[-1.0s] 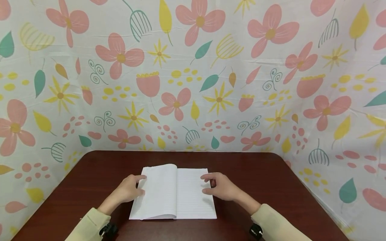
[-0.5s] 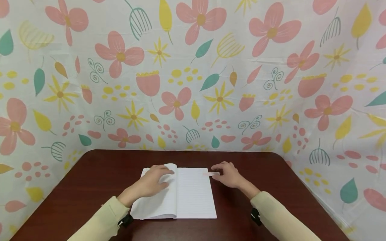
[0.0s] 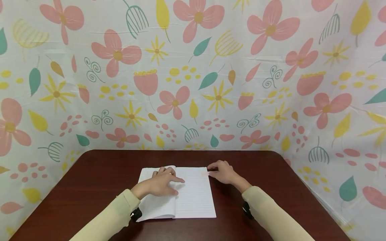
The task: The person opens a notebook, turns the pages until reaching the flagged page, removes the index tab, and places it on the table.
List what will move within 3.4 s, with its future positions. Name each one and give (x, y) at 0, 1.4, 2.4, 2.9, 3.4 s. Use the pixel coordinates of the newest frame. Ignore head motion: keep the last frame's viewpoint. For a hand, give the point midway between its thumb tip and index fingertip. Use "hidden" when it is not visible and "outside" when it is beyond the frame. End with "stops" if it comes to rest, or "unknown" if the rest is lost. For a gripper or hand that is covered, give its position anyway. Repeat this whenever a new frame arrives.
pink index tab: (209, 173) (212, 174) (229, 176) stops
right hand: (215, 171) (221, 173) (236, 177) stops

